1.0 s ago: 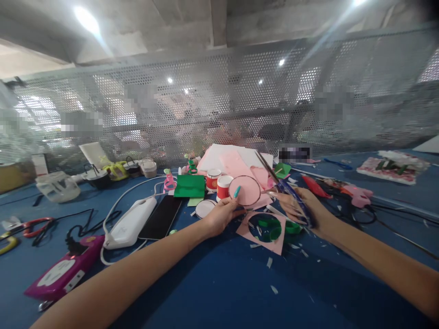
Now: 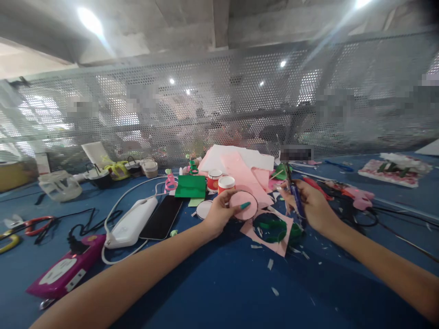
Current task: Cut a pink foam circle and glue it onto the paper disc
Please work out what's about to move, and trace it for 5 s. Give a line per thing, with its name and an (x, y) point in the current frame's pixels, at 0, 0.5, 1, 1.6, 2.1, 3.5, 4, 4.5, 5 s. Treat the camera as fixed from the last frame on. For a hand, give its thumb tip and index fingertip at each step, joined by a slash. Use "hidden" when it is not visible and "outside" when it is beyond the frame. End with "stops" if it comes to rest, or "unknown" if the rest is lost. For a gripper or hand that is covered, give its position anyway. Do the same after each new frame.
blue-handled scissors: (293, 189) (281, 197) (281, 202) (280, 203) (281, 203) (282, 204) (282, 206) (283, 200) (285, 199)
left hand: (248, 206)/(243, 193) (241, 198)/(239, 193) (244, 199)/(241, 196) (244, 200)/(241, 199) (243, 200)/(242, 197) (245, 201)/(244, 199) (246, 203)/(246, 202) (247, 202)/(246, 200) (246, 202)/(241, 193)
right hand: (278, 194)/(279, 189) (277, 205)/(285, 203) (278, 213)/(286, 206) (278, 214)/(288, 210) (277, 214)/(289, 211) (281, 216)/(297, 214) (280, 216)/(294, 214) (282, 211)/(295, 211) (282, 208)/(288, 205)

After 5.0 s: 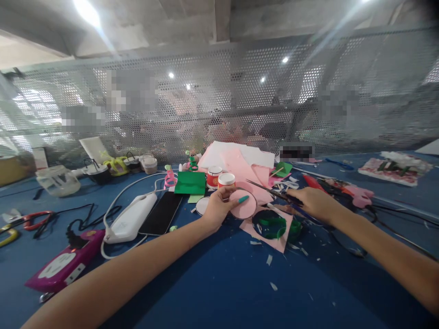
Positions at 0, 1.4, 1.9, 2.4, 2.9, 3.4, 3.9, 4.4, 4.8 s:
pink foam circle: (243, 204) (239, 194) (254, 196) (282, 198) (242, 198) stops
left hand: (246, 199)/(241, 190) (240, 195)/(229, 181) (255, 283)/(248, 233) (238, 217)/(230, 183) (244, 198)/(237, 188) (243, 196)/(241, 192) stops
right hand: (282, 205)/(287, 202) (276, 201)/(284, 197) (282, 196)/(292, 199) unknown

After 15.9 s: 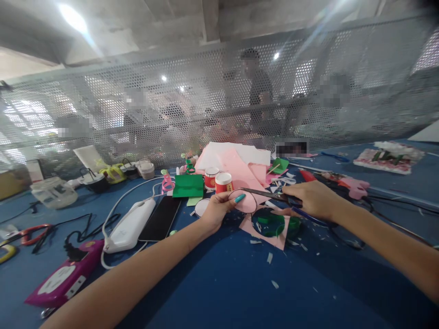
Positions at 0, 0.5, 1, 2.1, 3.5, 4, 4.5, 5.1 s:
pink foam circle: (243, 201) (242, 201) (243, 202) (232, 191) (216, 209) (216, 207) (235, 191) (242, 194)
blue-handled scissors: (281, 196) (280, 199) (280, 198) (288, 193) (306, 209) stops
left hand: (242, 198)/(243, 195) (242, 198)/(243, 194) (243, 198)/(243, 195) (235, 193)/(227, 180) (204, 219)/(204, 200) (220, 218)/(212, 195) (240, 201)/(236, 179) (248, 205)/(246, 176)
right hand: (280, 208)/(290, 203) (279, 209)/(289, 205) (277, 208)/(290, 205) (284, 198)/(296, 197) (260, 215)/(253, 203) (232, 234)/(225, 215) (246, 202)/(246, 199) (251, 198)/(253, 200)

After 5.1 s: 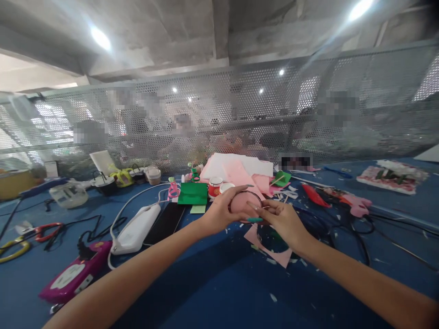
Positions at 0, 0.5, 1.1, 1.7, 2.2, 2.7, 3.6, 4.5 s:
pink foam circle: (246, 205) (249, 204) (248, 208) (247, 207) (247, 211) (242, 209) (239, 206) (233, 200)
pink foam scrap with round hole: (268, 243) (268, 243) (268, 243) (268, 243) (268, 243) (269, 240) (272, 189) (270, 190)
green ribbon loop: (276, 239) (276, 239) (276, 239) (276, 239) (276, 239) (280, 230) (277, 182) (277, 191)
left hand: (250, 215)/(249, 187) (247, 208)/(245, 186) (252, 230)/(253, 187) (253, 229)/(247, 186) (250, 218)/(246, 192) (247, 215)/(239, 192) (243, 213)/(235, 191) (236, 204)/(228, 185)
right hand: (254, 209)/(256, 211) (256, 205)/(255, 208) (254, 209)/(254, 211) (254, 209)/(255, 212) (252, 212)/(258, 220) (273, 249)/(273, 212) (286, 188)/(281, 187) (258, 217)/(250, 208)

